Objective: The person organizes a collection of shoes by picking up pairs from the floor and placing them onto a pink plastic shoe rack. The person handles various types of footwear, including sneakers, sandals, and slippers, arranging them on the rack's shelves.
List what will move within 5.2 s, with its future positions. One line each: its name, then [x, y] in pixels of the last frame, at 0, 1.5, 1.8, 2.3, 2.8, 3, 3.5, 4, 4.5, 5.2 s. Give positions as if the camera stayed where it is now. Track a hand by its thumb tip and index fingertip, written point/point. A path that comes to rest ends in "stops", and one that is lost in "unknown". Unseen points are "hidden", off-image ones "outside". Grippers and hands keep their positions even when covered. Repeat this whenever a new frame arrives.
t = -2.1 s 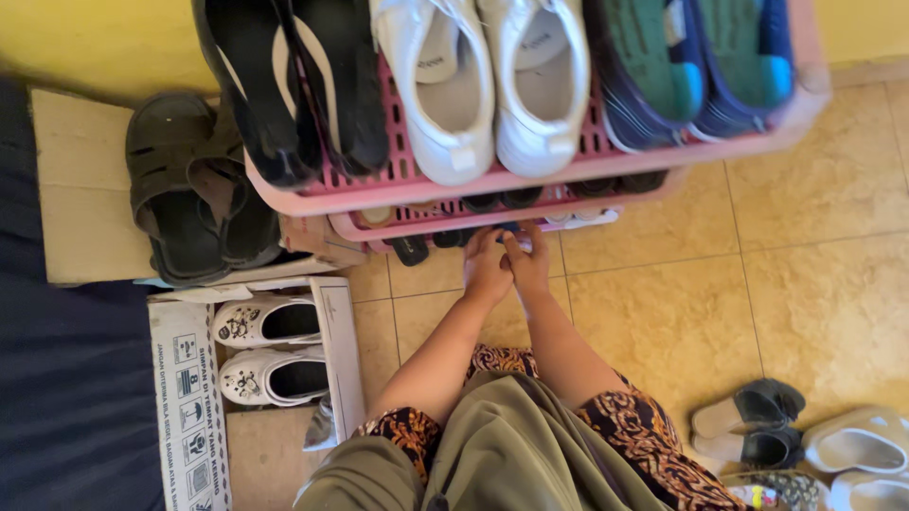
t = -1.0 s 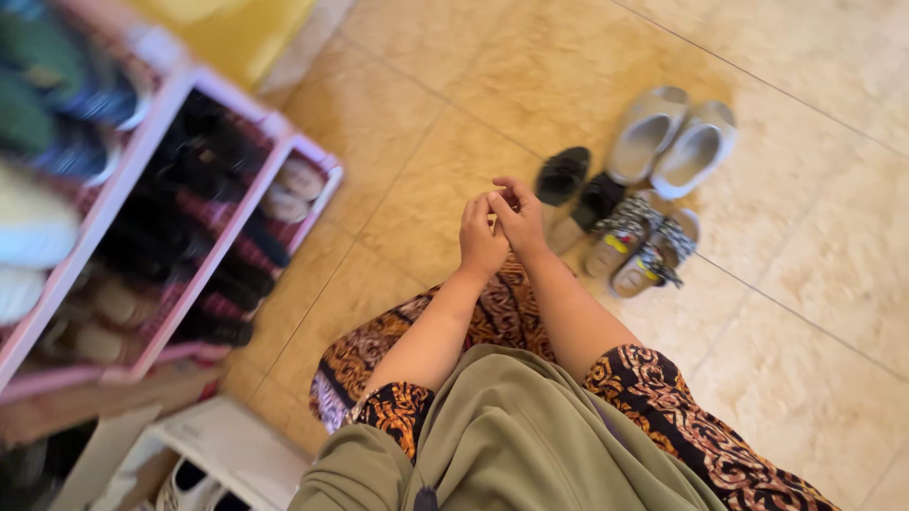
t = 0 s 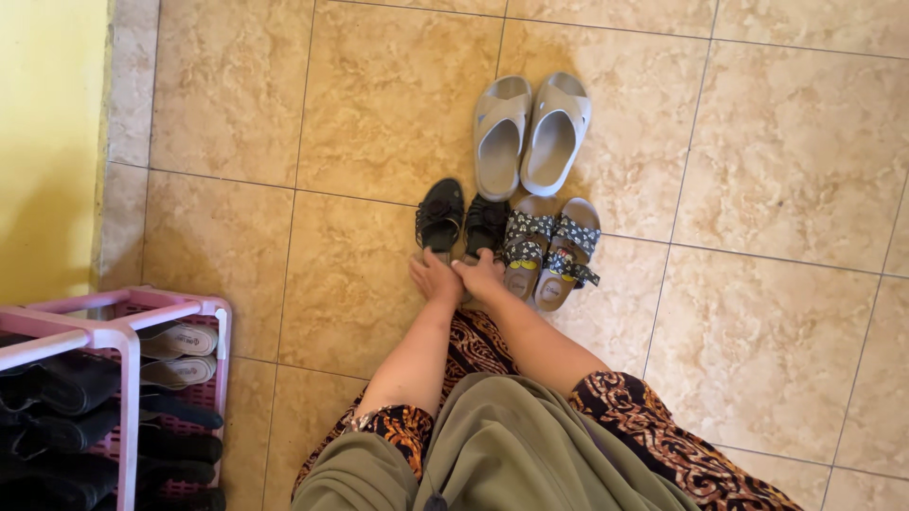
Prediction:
black sandal with tan insole: [440, 223] [350, 437] [359, 460] [357, 426] [302, 382] stops
black sandal with tan insole: [484, 230] [364, 396] [377, 401] [373, 378] [306, 339] stops
patterned two-strap cartoon sandal: [525, 246] [525, 246] [525, 246] [525, 246] [525, 246] [525, 246] [525, 246] [525, 246] [526, 197] [519, 223]
patterned two-strap cartoon sandal: [568, 254] [568, 254] [568, 254] [568, 254] [568, 254] [568, 254] [568, 254] [568, 254] [582, 207] [574, 217]
left hand: [449, 256]/[426, 242] [377, 444]/[358, 442] [379, 459]/[361, 461] [374, 427]/[350, 440] [333, 328]/[309, 315] [364, 302]/[345, 286] [527, 237]/[529, 208] [576, 236]/[581, 207] [530, 223]/[497, 194] [526, 248]/[512, 227]
right hand: [456, 262]/[483, 248] [382, 402]/[355, 363] [386, 406]/[366, 388] [372, 387]/[356, 356] [325, 320]/[319, 292] [360, 288]/[358, 261] [531, 221]/[538, 200] [584, 231]/[610, 215] [577, 236]/[620, 224] [584, 246]/[586, 226]

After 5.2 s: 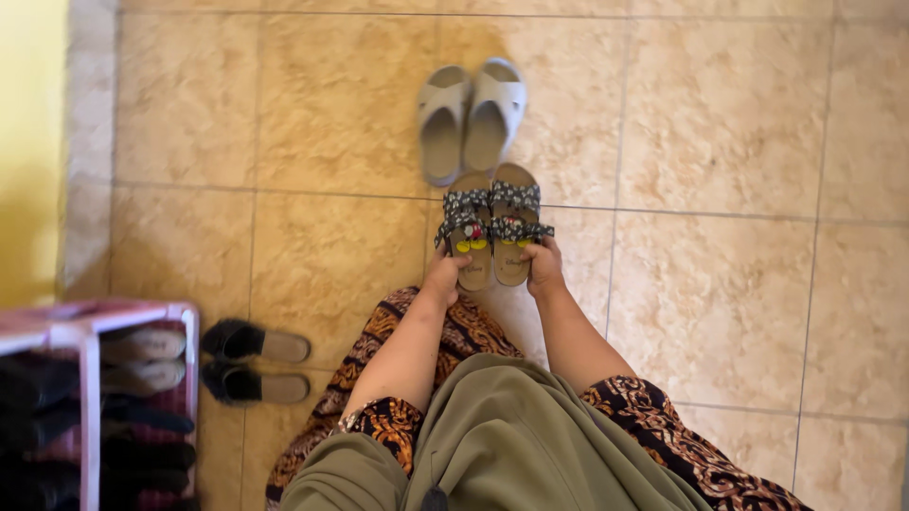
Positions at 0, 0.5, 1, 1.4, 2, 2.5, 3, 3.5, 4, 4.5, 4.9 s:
patterned two-strap cartoon sandal: [467, 231] [317, 333] [306, 474] [313, 492] [323, 468] outside stops
patterned two-strap cartoon sandal: [514, 224] [330, 317] [289, 465] [296, 482] [316, 447] outside stops
grey cross-strap slide: [443, 125] [443, 125] [443, 125] [443, 125] [443, 125] [443, 125] [443, 125] [443, 125] [443, 125] [433, 199] [409, 243]
grey cross-strap slide: [494, 115] [494, 115] [494, 115] [494, 115] [494, 115] [494, 115] [494, 115] [494, 115] [494, 115] [490, 187] [473, 224]
left hand: [469, 256]/[458, 235] [345, 352]/[332, 339] [332, 480]/[327, 476] [320, 498]/[324, 496] [336, 486]/[339, 486] [221, 495]/[207, 486] [252, 406]/[237, 381] [445, 268]/[442, 244] [443, 241]/[411, 227] [442, 247]/[407, 228] [417, 297]/[393, 274]
right hand: [523, 253]/[526, 232] [385, 310]/[375, 286] [328, 439]/[316, 429] [310, 470]/[311, 462] [330, 452]/[322, 426] [239, 460]/[225, 435] [268, 368]/[268, 336] [455, 254]/[473, 230] [497, 238]/[520, 234] [479, 244]/[505, 225] [469, 288]/[484, 258]

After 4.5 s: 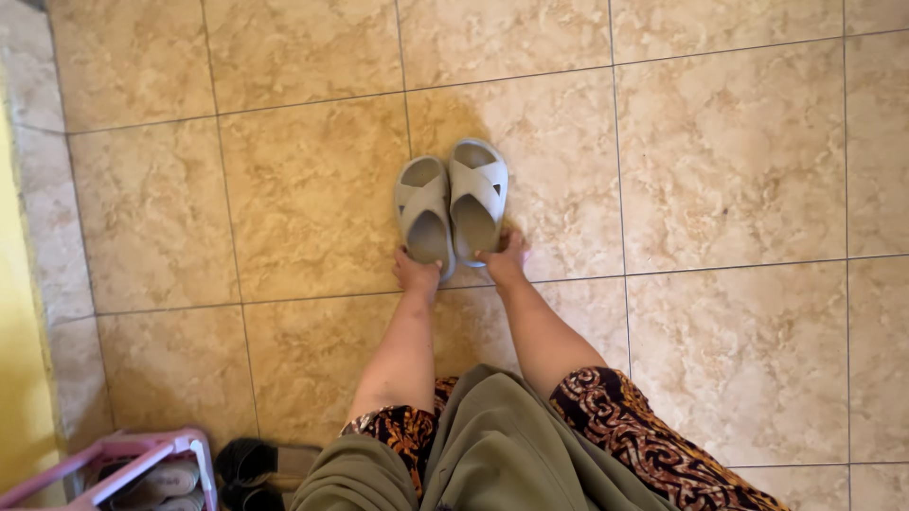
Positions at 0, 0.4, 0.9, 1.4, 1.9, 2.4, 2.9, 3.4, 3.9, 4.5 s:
grey cross-strap slide: [423, 217] [403, 269] [326, 446] outside outside outside outside outside outside outside
grey cross-strap slide: [477, 200] [461, 245] [375, 364] [389, 501] outside outside outside outside outside outside
left hand: [438, 263]/[401, 249] [421, 315]/[394, 295] [388, 443]/[345, 443] outside outside outside outside outside outside outside
right hand: [476, 255]/[499, 234] [473, 299]/[484, 268] [423, 395]/[411, 354] [450, 494]/[419, 467] outside outside outside outside outside outside

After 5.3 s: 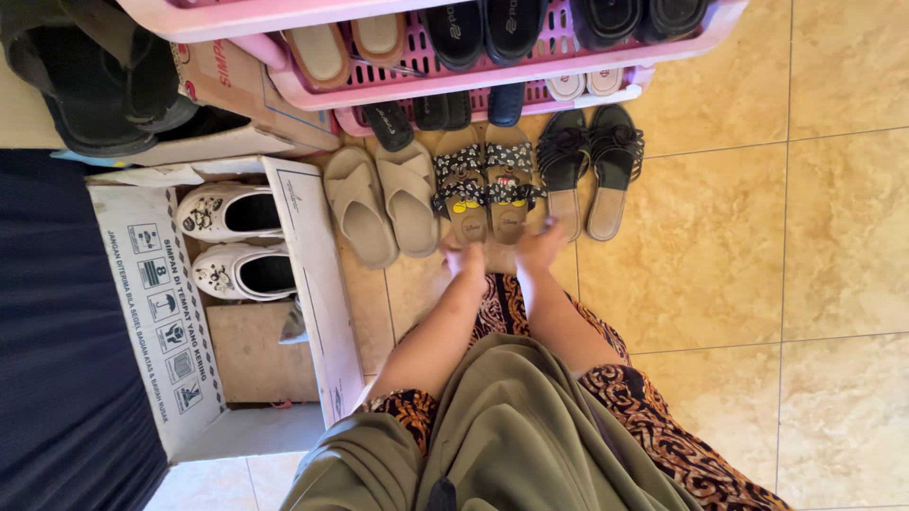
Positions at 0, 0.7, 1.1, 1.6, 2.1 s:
left hand: [478, 245]/[455, 235] [500, 184]/[482, 168] [463, 168]/[459, 165] [489, 155]/[458, 144] [483, 153]/[478, 148]
right hand: [529, 218]/[553, 208] [526, 177]/[534, 172] [536, 156]/[542, 145] [539, 134]/[542, 131] [546, 137]/[560, 132]

